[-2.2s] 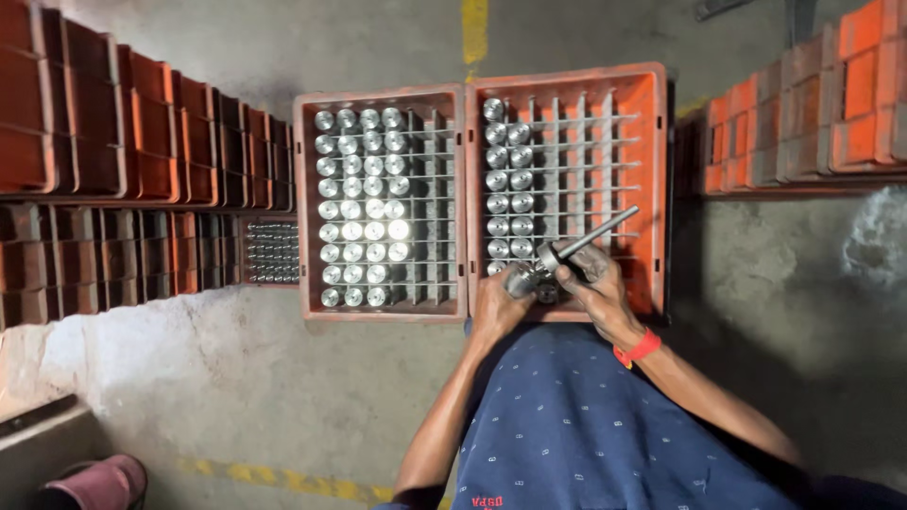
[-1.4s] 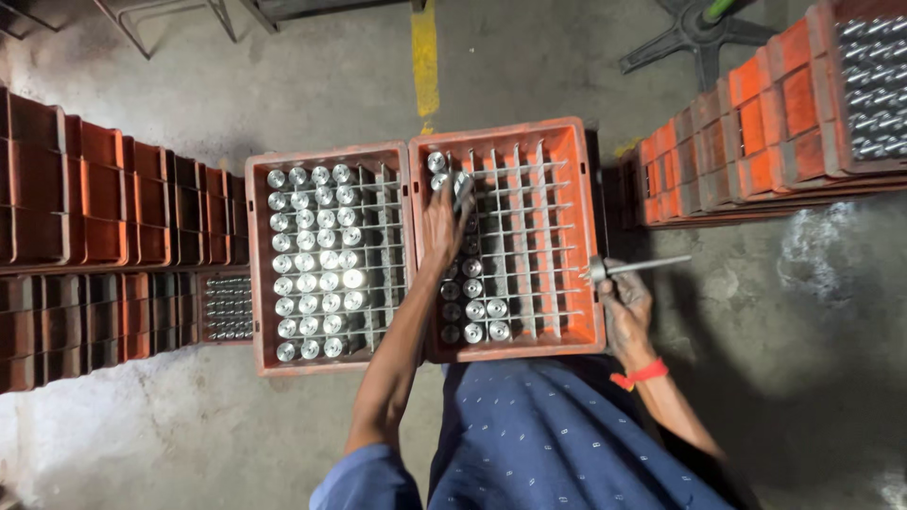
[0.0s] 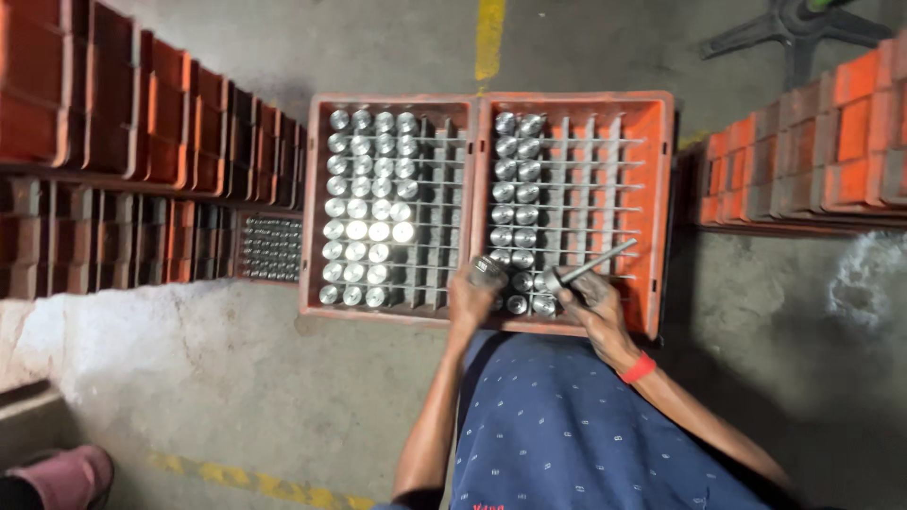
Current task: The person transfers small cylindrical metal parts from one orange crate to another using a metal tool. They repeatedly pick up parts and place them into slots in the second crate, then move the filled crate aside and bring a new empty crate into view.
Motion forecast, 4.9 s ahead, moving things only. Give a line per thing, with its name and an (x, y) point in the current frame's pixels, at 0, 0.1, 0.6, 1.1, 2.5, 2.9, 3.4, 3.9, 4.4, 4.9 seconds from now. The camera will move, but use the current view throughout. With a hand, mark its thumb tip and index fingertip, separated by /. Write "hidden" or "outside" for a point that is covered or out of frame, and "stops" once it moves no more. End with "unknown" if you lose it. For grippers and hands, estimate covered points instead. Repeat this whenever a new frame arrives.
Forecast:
long-handled metal pin gauge tool: (587, 266) (587, 259) (621, 278) (650, 282) (585, 293) (665, 274) (643, 291) (594, 276) (576, 274) (603, 295)
small steel cylinder: (486, 271) (522, 290) (565, 313) stops
small steel cylinder: (376, 273) (376, 273) (376, 273) (376, 273) (545, 316) (580, 316) (589, 316) stops
small steel cylinder: (374, 296) (374, 296) (374, 296) (374, 296) (374, 296) (374, 296) (374, 296) (383, 305) (477, 278) (567, 322)
left hand: (503, 276)/(486, 259) (532, 300)/(520, 279) (575, 332)/(560, 306) (520, 320)/(521, 310) (557, 333)/(551, 312) (574, 336)/(579, 304) (404, 308)/(397, 282) (393, 301)/(368, 300) (496, 276)/(488, 286) (572, 337)/(565, 317)
right hand: (560, 294)/(561, 272) (560, 290)/(561, 268) (598, 301)/(597, 280) (616, 304)/(617, 286) (560, 325)/(558, 298) (628, 294)/(630, 276) (609, 311)/(610, 292) (564, 301)/(565, 284) (548, 305)/(548, 286) (580, 328)/(577, 301)

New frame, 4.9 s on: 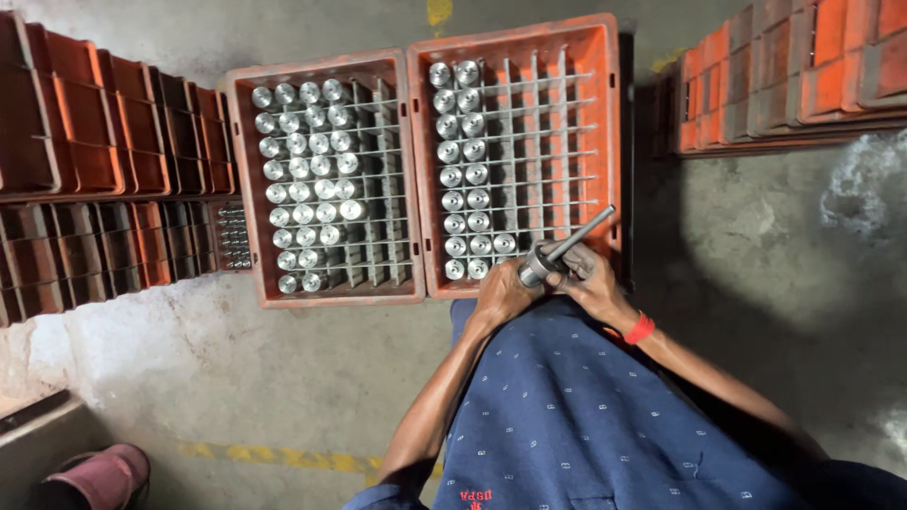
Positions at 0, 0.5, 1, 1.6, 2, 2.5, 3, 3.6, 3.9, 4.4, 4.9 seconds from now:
long-handled metal pin gauge tool: (571, 238) (655, 210) (607, 222) (545, 228) (555, 233) (627, 205) (611, 227) (566, 228) (542, 216) (596, 232) (643, 225)
small steel cylinder: (531, 273) (576, 267) (580, 264) stops
small steel cylinder: (308, 258) (308, 258) (309, 257) (349, 245) (512, 269) (519, 247) (527, 240) stops
small steel cylinder: (312, 282) (312, 282) (312, 282) (312, 282) (312, 282) (312, 282) (312, 282) (297, 281) (473, 246) (542, 272) (555, 237)
left hand: (546, 285)/(538, 266) (565, 284)/(579, 268) (324, 266)/(302, 244) (386, 237)/(379, 239) (526, 283)/(519, 257) (519, 267)/(510, 231) (382, 272)/(365, 246) (295, 290)/(281, 262) (477, 259)/(462, 238) (559, 293)/(542, 267) (515, 275)/(526, 249)
right hand: (550, 276)/(546, 248) (618, 233)/(620, 215) (577, 248)/(577, 229) (521, 263)/(521, 239) (531, 269)/(529, 241) (589, 228)/(590, 213) (578, 248)/(579, 230) (536, 256)/(536, 236) (514, 249)/(515, 229) (570, 262)/(568, 242) (603, 248)/(607, 230)

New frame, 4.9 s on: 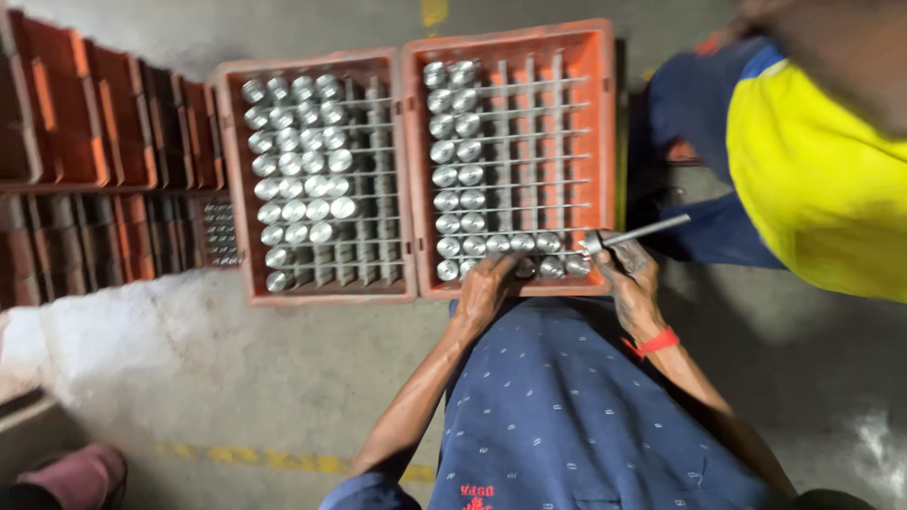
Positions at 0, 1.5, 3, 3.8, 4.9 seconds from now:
long-handled metal pin gauge tool: (635, 232) (551, 228) (565, 214) (563, 215) (625, 194)
small steel cylinder: (278, 258) (511, 269) (579, 236) stops
small steel cylinder: (279, 280) (279, 280) (280, 274) (450, 238) (499, 214)
left hand: (508, 279)/(519, 253) (530, 281)/(521, 260) (300, 277)/(267, 272) (490, 245)/(473, 237) (481, 234)/(490, 206)
right hand: (596, 254)/(600, 236) (529, 267)/(526, 241) (540, 246)/(538, 228) (534, 243)/(533, 223) (592, 217)/(593, 201)

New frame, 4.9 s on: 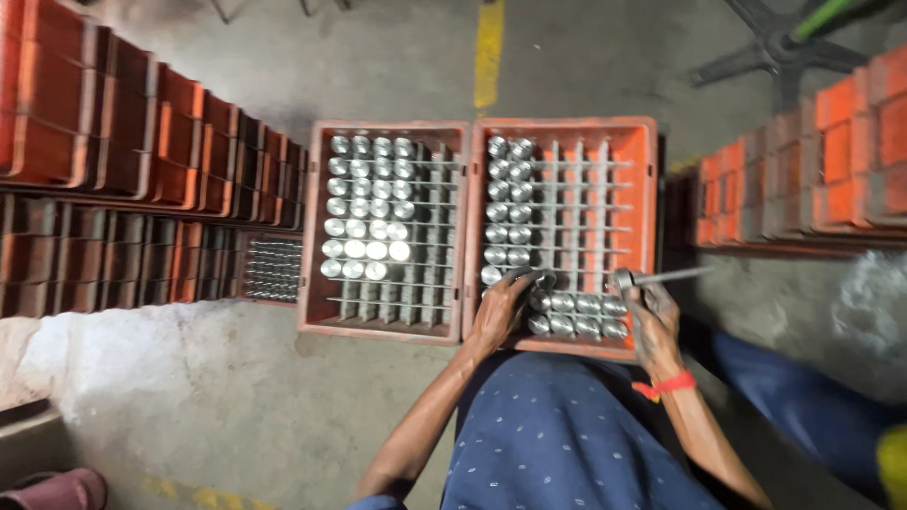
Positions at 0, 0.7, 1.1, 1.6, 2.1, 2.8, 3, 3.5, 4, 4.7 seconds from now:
long-handled metal pin gauge tool: (660, 276) (601, 286) (570, 278) (573, 295) (666, 270) (481, 306) (564, 275) (587, 291) (575, 304) (586, 288)
small steel cylinder: (376, 269) (378, 276) (478, 292) (543, 332) (565, 285) (558, 289) stops
small steel cylinder: (330, 266) (330, 266) (330, 266) (330, 266) (330, 266) (330, 266) (330, 266) (330, 266) (298, 279) (533, 326)
left hand: (519, 298)/(531, 272) (377, 285)/(356, 264) (496, 298)/(485, 292) (555, 353)/(560, 337) (559, 296)/(581, 272) (370, 276)/(349, 251) (346, 288)/(314, 266) (349, 286)/(322, 263) (345, 290)/(321, 271) (541, 344)/(534, 322)
right hand: (628, 294)/(629, 280) (572, 298)/(574, 286) (546, 300)/(548, 281) (560, 332)/(552, 308) (635, 284)/(632, 273) (498, 325)/(487, 304) (551, 305)/(544, 291) (570, 324)/(563, 300) (558, 328)/(553, 317) (557, 324)/(557, 298)

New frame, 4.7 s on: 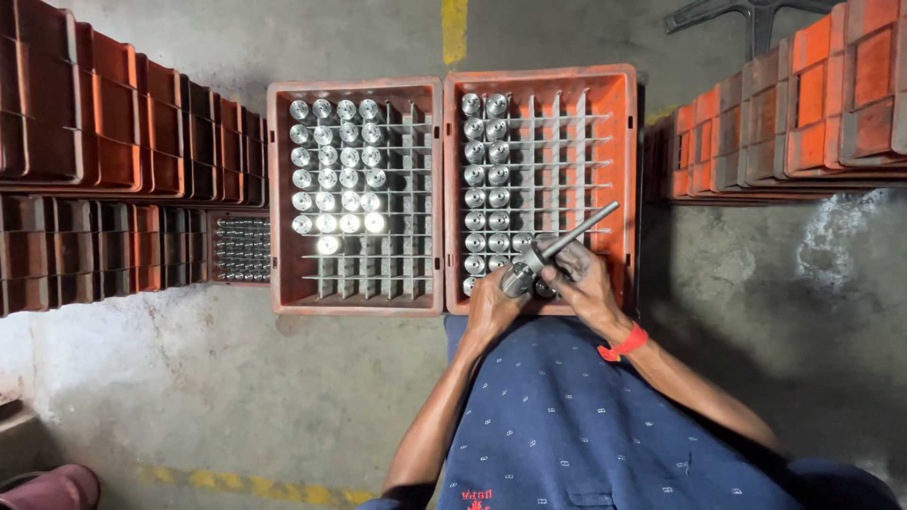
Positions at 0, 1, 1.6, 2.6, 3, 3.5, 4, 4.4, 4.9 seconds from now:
long-handled metal pin gauge tool: (570, 235) (645, 240) (584, 227) (592, 243) (698, 229) (661, 258) (596, 256) (556, 234) (588, 247)
small steel cylinder: (517, 278) (567, 241) stops
small steel cylinder: (327, 245) (327, 245) (289, 263) (548, 277) (584, 245) (594, 241) stops
small steel cylinder: (373, 222) (373, 222) (373, 222) (373, 222) (373, 222) (373, 222) (358, 235) (489, 266) (536, 282)
left hand: (527, 295)/(518, 273) (481, 249)/(479, 234) (342, 243)/(316, 237) (556, 285)/(550, 264) (579, 263)/(573, 231) (401, 242)/(378, 222) (375, 241)/(350, 227) (503, 269)/(484, 245) (551, 302)/(537, 279)
right hand: (541, 274)/(541, 248) (612, 260)/(613, 245) (557, 245)/(557, 233) (568, 275)/(568, 248) (660, 242)/(660, 229) (629, 270)/(628, 256) (563, 277)/(564, 261) (525, 266)/(528, 247) (566, 272)/(565, 257)

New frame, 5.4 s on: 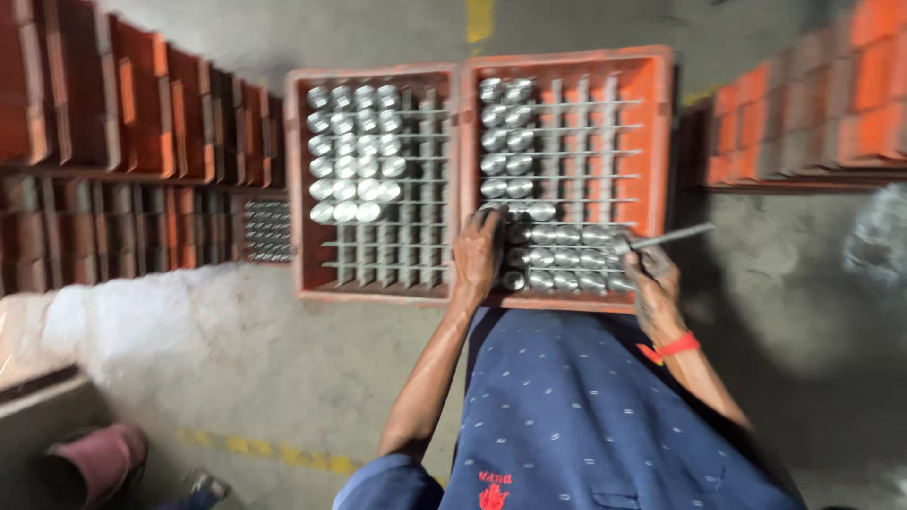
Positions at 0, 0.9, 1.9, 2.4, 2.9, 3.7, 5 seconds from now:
long-handled metal pin gauge tool: (660, 238) (583, 235) (677, 215) (659, 243) (611, 247) (599, 244) (615, 236)
small steel cylinder: (368, 211) (430, 237) (562, 213) (571, 209) stops
small steel cylinder: (344, 211) (344, 211) (344, 211) (348, 209) (339, 232) (560, 281) (617, 205)
left hand: (486, 237)/(501, 207) (448, 221)/(445, 217) (542, 229)/(568, 197) (379, 222)/(348, 197) (352, 225)/(331, 215) (574, 301)/(566, 275) (347, 211)/(316, 199)
right hand: (624, 257)/(625, 242) (554, 261)/(555, 245) (642, 236)/(643, 221) (624, 264)/(624, 243) (581, 268)/(581, 251) (578, 280)/(574, 257) (588, 260)/(586, 244)

